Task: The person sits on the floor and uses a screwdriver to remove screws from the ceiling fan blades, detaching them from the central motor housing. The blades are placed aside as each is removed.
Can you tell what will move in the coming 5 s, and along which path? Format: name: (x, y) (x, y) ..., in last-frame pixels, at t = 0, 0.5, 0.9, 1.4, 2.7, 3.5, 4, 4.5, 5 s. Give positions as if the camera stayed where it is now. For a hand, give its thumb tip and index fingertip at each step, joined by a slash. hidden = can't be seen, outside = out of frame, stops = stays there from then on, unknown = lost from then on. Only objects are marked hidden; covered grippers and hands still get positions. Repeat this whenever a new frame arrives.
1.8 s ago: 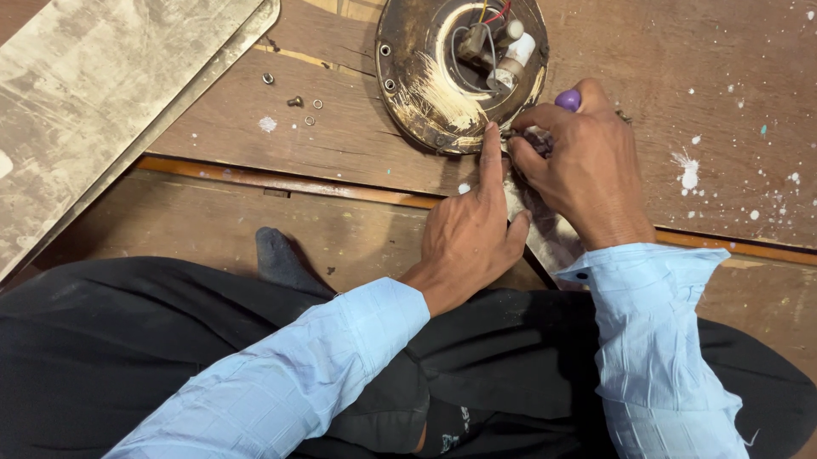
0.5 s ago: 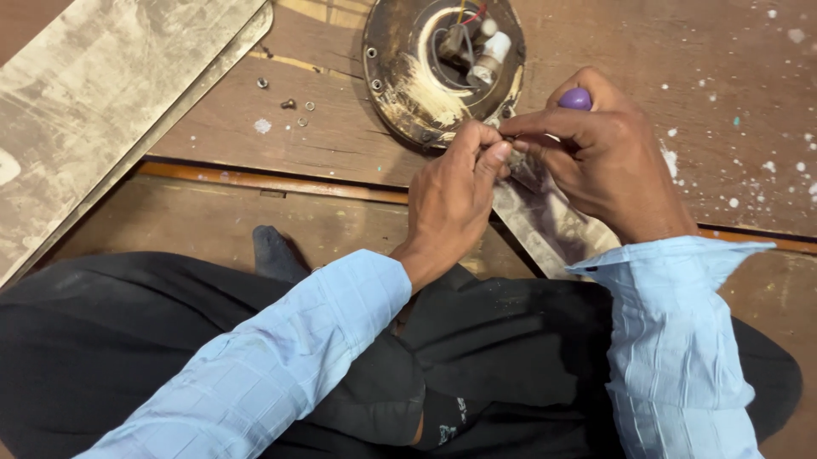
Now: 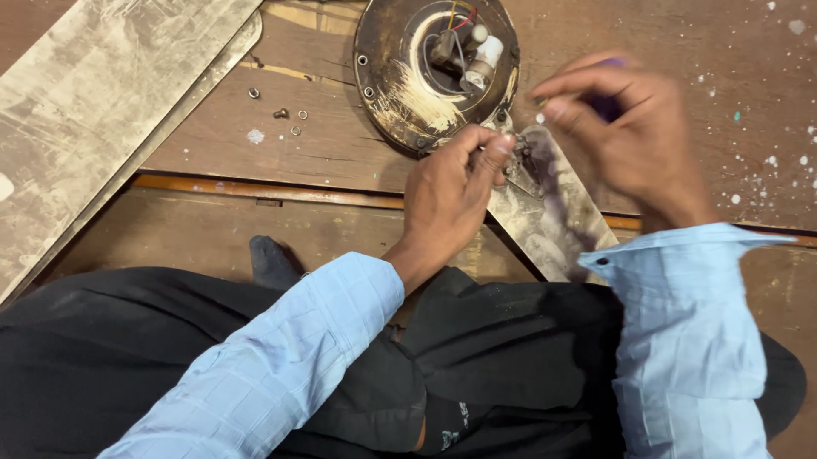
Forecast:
purple-handled screwdriver: (608, 87) (637, 83) (676, 54) (690, 69) (625, 77) (614, 86) (617, 85) (609, 91) (599, 117)
small metal screw: (539, 101) (565, 110) (586, 117) stops
left hand: (510, 140)/(505, 156) (518, 166)/(509, 156) (504, 179)/(486, 141) (506, 196)/(493, 145) (509, 199)/(493, 144) (509, 199)/(493, 142) (509, 200)/(494, 144) (509, 200)/(492, 143) (496, 201)/(489, 142)
right hand: (546, 112)/(538, 98) (579, 114)/(588, 103) (659, 72)/(684, 15) (761, 49)/(747, 52) (741, 63)/(712, 84) (748, 70)/(706, 101) (757, 70)/(708, 110) (759, 75)/(703, 120) (739, 102)/(676, 145)

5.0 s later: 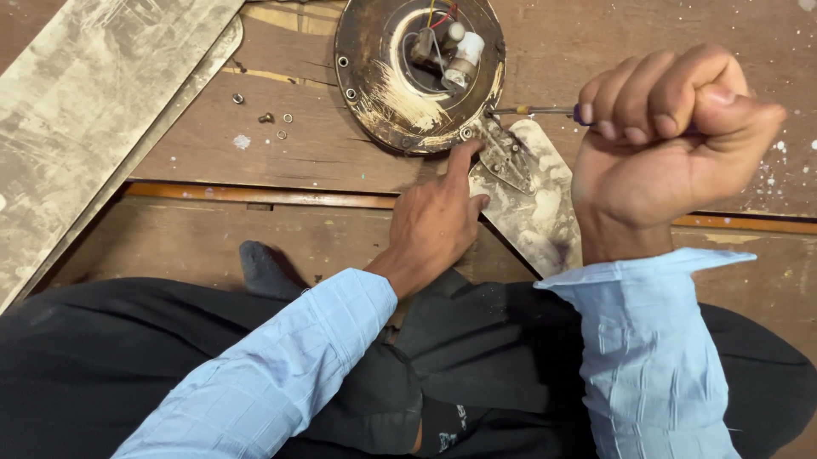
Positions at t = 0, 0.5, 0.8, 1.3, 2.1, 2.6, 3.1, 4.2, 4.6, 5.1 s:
purple-handled screwdriver: (581, 113) (573, 113) (548, 102) (578, 82) (584, 101) (591, 108) (589, 123) (587, 123) (586, 126) (590, 118)
left hand: (484, 202)/(475, 142) (481, 203)/(467, 173) (483, 199)/(468, 166) (477, 200)/(469, 134) (479, 203)/(465, 115) (481, 203)/(466, 115) (481, 203)/(466, 113) (484, 204)/(458, 112) stops
right hand: (725, 92)/(661, 140) (734, 79)/(668, 129) (707, 48)/(650, 131) outside/(627, 60) (610, 98)/(652, 59) (609, 95)/(634, 92) (598, 113)/(622, 101) (595, 108)/(617, 91) (585, 139)/(608, 109) (598, 115)/(621, 86)

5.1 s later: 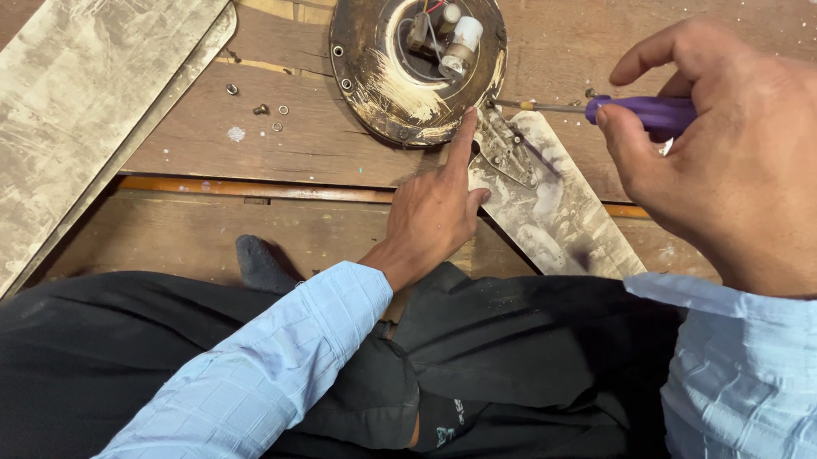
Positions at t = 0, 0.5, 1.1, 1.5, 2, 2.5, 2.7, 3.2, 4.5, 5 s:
purple-handled screwdriver: (597, 110) (597, 112) (588, 116) (590, 116) (589, 124) (580, 118) (587, 115) (590, 115) (600, 114) (605, 113)
right hand: (606, 106)/(629, 76) (616, 85)/(644, 82) (602, 118)/(622, 100) (594, 103)/(625, 91) (570, 133)/(615, 108) (583, 131)/(603, 105) (585, 116)/(614, 92) (603, 115)/(617, 78) (609, 103)/(635, 91) (615, 108)/(642, 95)

